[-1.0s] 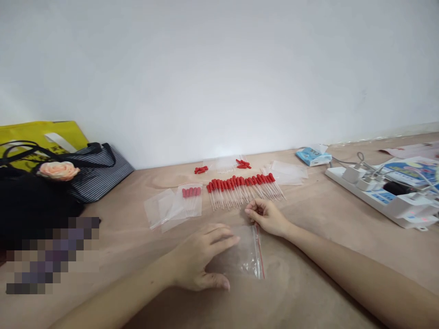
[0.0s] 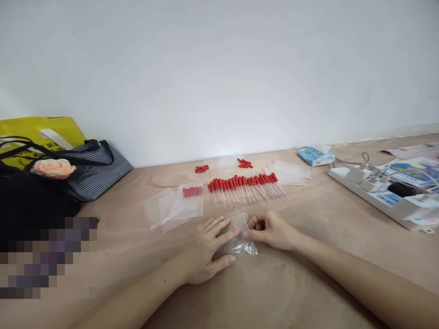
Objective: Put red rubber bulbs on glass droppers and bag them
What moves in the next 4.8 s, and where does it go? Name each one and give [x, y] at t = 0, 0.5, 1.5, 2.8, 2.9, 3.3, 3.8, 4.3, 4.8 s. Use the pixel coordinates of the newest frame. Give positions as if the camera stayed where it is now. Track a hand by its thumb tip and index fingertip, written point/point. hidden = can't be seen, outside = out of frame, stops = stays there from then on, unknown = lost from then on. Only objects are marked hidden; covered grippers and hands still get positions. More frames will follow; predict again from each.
glass dropper with red bulb: hidden hidden hidden hidden hidden [268, 193] [262, 207] [249, 224] [241, 238]
left hand: [232, 259]/[239, 231] [233, 259]/[239, 229] [226, 253]/[229, 218] [225, 251]/[229, 228] [225, 251]/[229, 228] [220, 249]/[225, 228] [211, 262]/[220, 230] [222, 263]/[229, 228] [221, 263]/[229, 233]

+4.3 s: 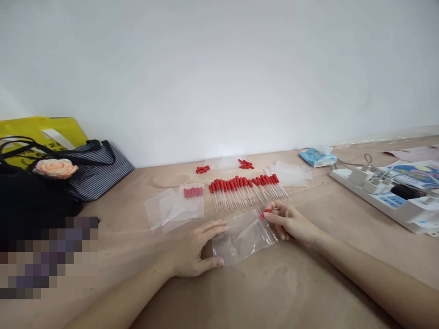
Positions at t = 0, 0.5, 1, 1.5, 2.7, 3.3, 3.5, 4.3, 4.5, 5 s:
glass dropper with red bulb: [251, 226] [243, 239] [242, 242] stops
glass dropper with red bulb: hidden hidden hidden [268, 193] [244, 232] [239, 241] stops
glass dropper with red bulb: hidden hidden hidden hidden hidden hidden hidden [278, 200] [268, 208] [245, 229]
right hand: [263, 214]/[268, 214] [262, 228]/[265, 238] [259, 185]/[259, 182] [264, 185]/[267, 172] [261, 226]/[258, 226] [264, 201]/[265, 203] [258, 187]/[258, 188] [275, 194]/[282, 182] [270, 199]/[273, 195] [259, 222]/[260, 220]

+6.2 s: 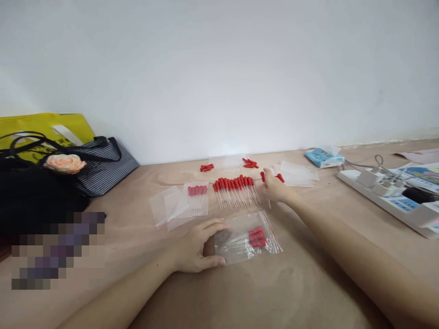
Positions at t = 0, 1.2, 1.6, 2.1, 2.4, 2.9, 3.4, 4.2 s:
glass dropper with red bulb: [266, 189] [248, 228] [244, 230] stops
glass dropper with red bulb: hidden hidden hidden hidden [284, 188] [280, 207] [267, 220] [248, 234]
right hand: [264, 186]/[263, 172] [261, 220]/[261, 221] [259, 222]/[252, 228] [275, 186]/[276, 184] [273, 184]/[276, 181] [276, 201]/[281, 188] [272, 216]/[275, 212] [261, 230]/[262, 234]

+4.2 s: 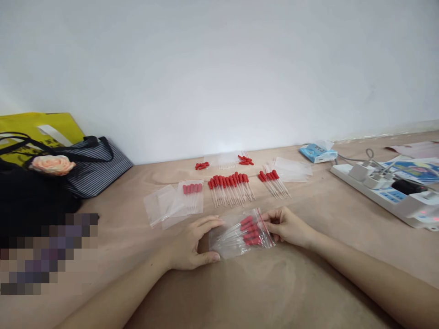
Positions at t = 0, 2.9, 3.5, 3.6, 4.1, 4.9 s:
clear zip bag: [240, 234] [188, 199] stops
clear zip bag: [163, 205] [150, 214] [220, 233] [220, 233] [225, 227] [226, 229]
left hand: [220, 260]/[225, 224] [149, 212]/[141, 214] [201, 257]/[188, 243] [185, 252]/[170, 236] [240, 252]/[242, 216] [241, 253]/[244, 221]
right hand: [255, 226]/[256, 230] [255, 221]/[252, 224] [256, 223]/[253, 227] [256, 223]/[253, 226] [258, 237]/[249, 235] [260, 244]/[246, 238]

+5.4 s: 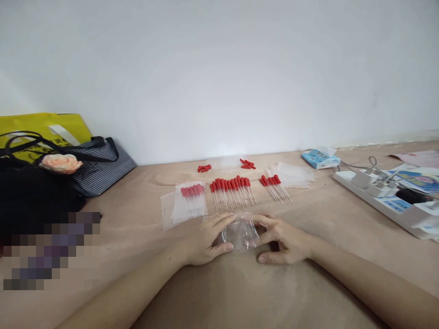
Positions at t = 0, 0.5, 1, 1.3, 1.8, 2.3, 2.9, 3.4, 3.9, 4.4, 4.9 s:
glass dropper with red bulb: hidden [282, 187] [272, 190] [269, 190] [262, 207] [241, 228] [239, 235] [236, 238] stops
glass dropper with red bulb: hidden hidden hidden hidden hidden hidden hidden hidden hidden [276, 196] [282, 203]
bunch of red-bulb droppers: [275, 188] [274, 189] [258, 189] stops
left hand: [232, 246]/[238, 217] [234, 246]/[239, 220] [234, 247]/[239, 222] [234, 247]/[240, 222] [235, 246]/[240, 222] [238, 244]/[239, 216] [226, 253]/[230, 232] [225, 252]/[231, 232] [225, 254]/[231, 233] [225, 253]/[229, 229] [223, 252]/[228, 224]
right hand: [264, 268]/[247, 253] [280, 185]/[281, 183] [265, 187]/[264, 187] [268, 187]/[272, 173] [266, 199]/[273, 193] [254, 228]/[258, 223] [252, 235]/[252, 237] [265, 184]/[267, 181] unknown

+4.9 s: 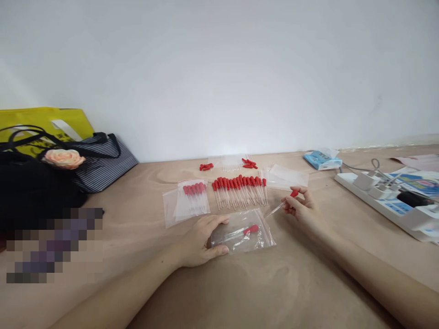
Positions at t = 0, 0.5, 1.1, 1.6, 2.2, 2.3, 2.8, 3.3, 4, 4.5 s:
glass dropper with red bulb: [285, 203] [255, 223] [243, 233] stops
glass dropper with red bulb: hidden hidden hidden hidden [267, 190] [267, 190] [276, 205] [255, 219] [243, 226] [241, 229]
right hand: [285, 196]/[291, 191] [263, 219]/[266, 219] [258, 225]/[261, 234] [255, 228]/[260, 231] [264, 185]/[267, 181] [263, 185]/[266, 179] [278, 195]/[282, 186] [264, 213]/[266, 211] [253, 222]/[255, 225] [265, 193]/[266, 192]

